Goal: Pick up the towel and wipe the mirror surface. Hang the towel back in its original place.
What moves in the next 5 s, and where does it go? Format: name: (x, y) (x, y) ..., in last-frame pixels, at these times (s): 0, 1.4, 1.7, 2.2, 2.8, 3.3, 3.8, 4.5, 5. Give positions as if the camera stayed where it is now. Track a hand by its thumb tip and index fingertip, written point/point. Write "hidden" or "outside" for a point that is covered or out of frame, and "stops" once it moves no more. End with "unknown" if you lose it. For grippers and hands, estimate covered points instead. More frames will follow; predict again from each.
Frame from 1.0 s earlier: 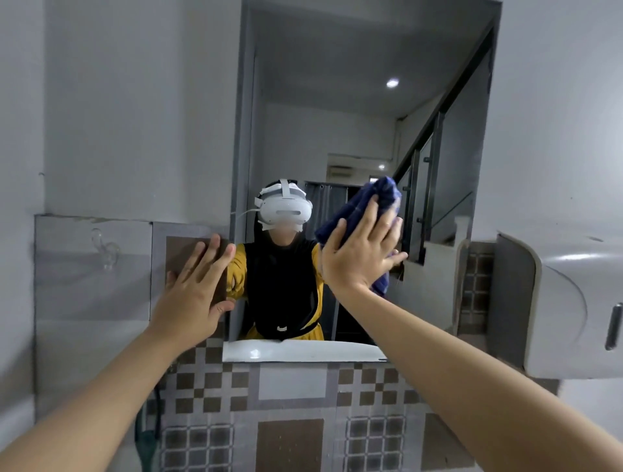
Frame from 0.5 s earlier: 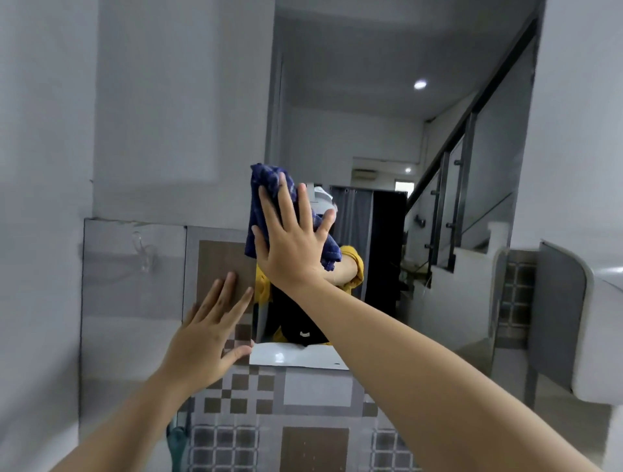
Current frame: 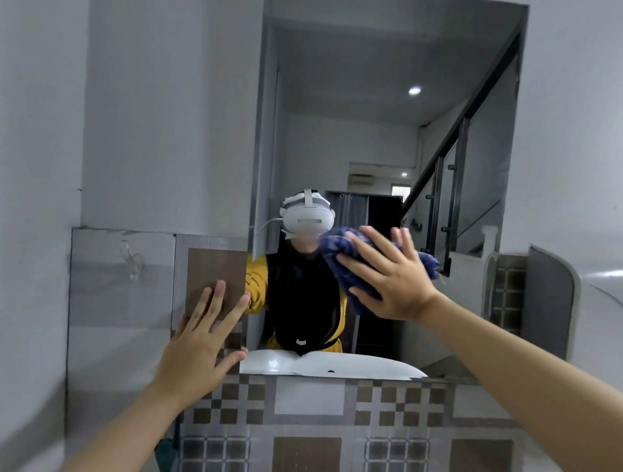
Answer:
blue plaid towel: (362, 263) (274, 280) (325, 300) (456, 309) (381, 340) (261, 334) (157, 343) (119, 311) (119, 289)
left hand: (250, 348)/(244, 295) (247, 366)/(240, 317) (247, 366)/(242, 318) (250, 364)/(243, 316) (237, 358)/(243, 315) (195, 352)/(193, 303) (143, 304)/(171, 290) (86, 267)/(108, 247) (82, 245)/(110, 230)
right hand: (354, 282)/(341, 251) (255, 292)/(252, 261) (314, 322)/(298, 294) (449, 325)/(464, 292) (366, 341)/(396, 331) (247, 339)/(276, 313) (150, 348)/(169, 304) (158, 271)/(128, 258) (127, 264)/(144, 235)

